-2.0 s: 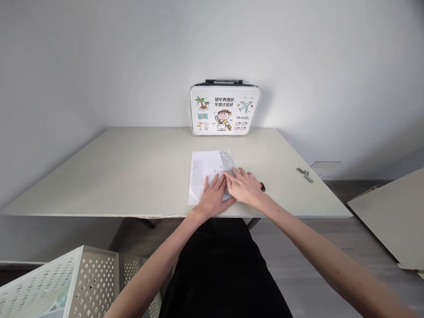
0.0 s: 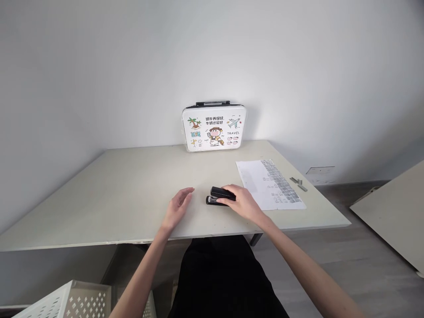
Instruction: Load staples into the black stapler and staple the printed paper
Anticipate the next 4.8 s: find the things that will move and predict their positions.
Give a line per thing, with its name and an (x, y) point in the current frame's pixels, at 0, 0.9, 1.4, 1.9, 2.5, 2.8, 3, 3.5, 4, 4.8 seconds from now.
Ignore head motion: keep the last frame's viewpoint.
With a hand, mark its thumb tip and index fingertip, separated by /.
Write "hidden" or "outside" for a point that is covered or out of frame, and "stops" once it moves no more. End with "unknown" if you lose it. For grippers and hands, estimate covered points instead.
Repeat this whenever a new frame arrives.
black stapler with orange button: (222, 196) (217, 199) (217, 199) (214, 209) (228, 198) (221, 194) (213, 200) (187, 178) (167, 165) (166, 166)
single silver staple strip: hidden hidden hidden (194, 202) hidden hidden hidden hidden hidden (221, 198)
left hand: (193, 195)/(196, 192) (183, 193)/(183, 190) (181, 192)/(183, 191) (191, 193)/(201, 195) (195, 198)/(196, 187) (206, 200)/(204, 188) (207, 204)/(201, 197) (185, 185)/(173, 186) (165, 171)/(156, 168) (220, 182)/(231, 188)
right hand: (218, 198)/(220, 194) (230, 190)/(224, 192) (218, 202)/(219, 199) (221, 215)/(209, 218) (228, 204)/(229, 197) (219, 198)/(222, 193) (213, 202)/(215, 196) (229, 201)/(229, 193) (232, 205)/(230, 200) (224, 200)/(219, 196)

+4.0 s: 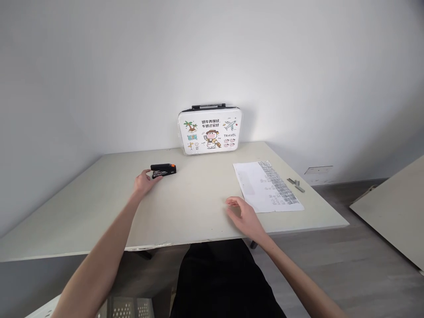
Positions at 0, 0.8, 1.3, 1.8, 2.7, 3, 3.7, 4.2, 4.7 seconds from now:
single silver staple strip: hidden (216, 202) (249, 186) (294, 185) stops
left hand: (162, 176)/(153, 173) (216, 186)/(228, 191) (207, 186)/(216, 192) (180, 210)/(184, 212) (175, 212)/(165, 226) (177, 217)/(161, 226) (175, 221)/(161, 227) stops
right hand: (229, 208)/(227, 203) (220, 204)/(216, 200) (252, 190)/(249, 189) (293, 185)/(293, 185) (239, 213)/(256, 222) (239, 214)/(256, 221) (239, 213)/(255, 222) (256, 200)/(256, 200) (263, 204)/(263, 193)

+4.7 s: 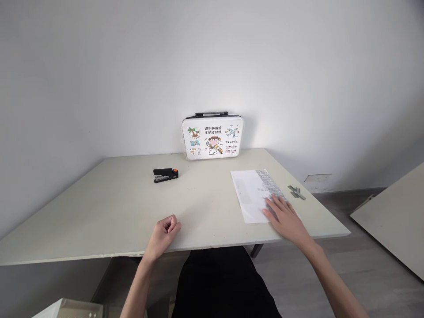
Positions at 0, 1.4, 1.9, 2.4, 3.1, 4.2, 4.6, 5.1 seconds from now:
printed white paper: (263, 194) (170, 226) (168, 228) (158, 226) (161, 220) stops
bunch of silver staple strips: (297, 192) hidden (184, 178) stops
left hand: (179, 225)/(165, 232) (155, 228)/(158, 212) (154, 227)/(155, 214) (144, 222)/(145, 214) (150, 218)/(150, 209) (137, 212)/(139, 212) (138, 212)/(140, 212) (148, 189)/(149, 187)
right hand: (266, 211)/(265, 200) (231, 178)/(233, 173) (181, 178)/(181, 175) (187, 174)/(187, 171) (250, 198)/(246, 198) (256, 207)/(253, 208) stops

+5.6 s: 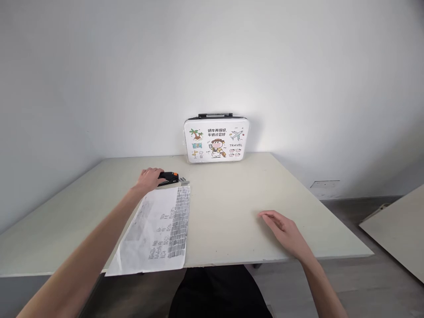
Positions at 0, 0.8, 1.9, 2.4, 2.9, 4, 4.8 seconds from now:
black stapler with orange button: (166, 178) (232, 215) (249, 223) stops
left hand: (166, 177)/(165, 174) (226, 215)/(229, 207) (232, 228)/(229, 227) (190, 194)/(191, 191) (186, 184)/(184, 187) (220, 224)/(223, 224) (221, 226)/(223, 226)
right hand: (265, 216)/(260, 218) (265, 216)/(260, 218) (259, 222)/(254, 217) (257, 226)/(254, 217) stops

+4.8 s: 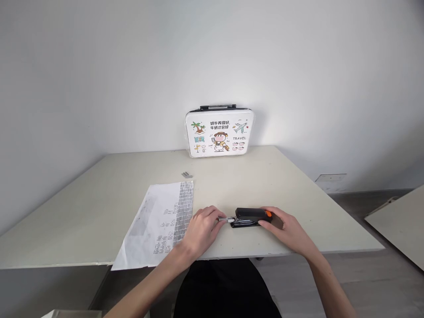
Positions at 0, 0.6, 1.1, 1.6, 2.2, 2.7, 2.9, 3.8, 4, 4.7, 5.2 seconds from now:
black stapler with orange button: (252, 217) (252, 218) (254, 218) (252, 218) (251, 221) (254, 223) (253, 224) (247, 224) stops
printed white paper: (161, 222) (161, 222) (161, 222) (162, 222) (196, 219) (204, 213) (207, 211) (212, 211) stops
left hand: (224, 220)/(226, 220) (222, 225)/(219, 224) (242, 223)/(232, 218) (181, 265)/(188, 222) (218, 256)/(215, 218) (234, 251)/(232, 219) (237, 245)/(235, 220) (244, 239)/(236, 208) stops
right hand: (262, 220)/(259, 211) (262, 219)/(259, 212) (263, 220)/(260, 213) (262, 220)/(259, 214) (261, 224)/(258, 220) (262, 225)/(259, 220) (259, 219)/(254, 213) (232, 202)/(228, 207) (231, 204)/(228, 208) stops

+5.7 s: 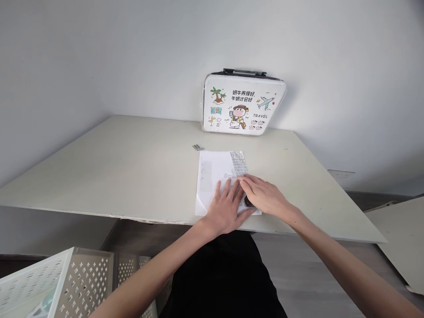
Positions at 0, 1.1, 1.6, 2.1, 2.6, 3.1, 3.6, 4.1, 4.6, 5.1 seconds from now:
black stapler with orange button: (257, 202) (269, 201) (286, 203) (303, 196) (254, 161) (227, 164) (225, 164) (226, 163) (221, 167) (229, 160)
printed white paper: (225, 183) (225, 183) (220, 186) (260, 183) (282, 182) (305, 180) stops
left hand: (256, 212)/(249, 185) (251, 213)/(241, 186) (204, 210)/(206, 186) (251, 211)/(246, 189) unknown
right hand: (245, 183)/(238, 180) (271, 187)/(267, 203) (286, 207)/(290, 206) (306, 201)/(308, 203) (257, 164)/(260, 169) (230, 165)/(230, 166) (240, 159)/(233, 167) (234, 170)/(229, 164) (234, 171)/(222, 169) (241, 168)/(235, 161)

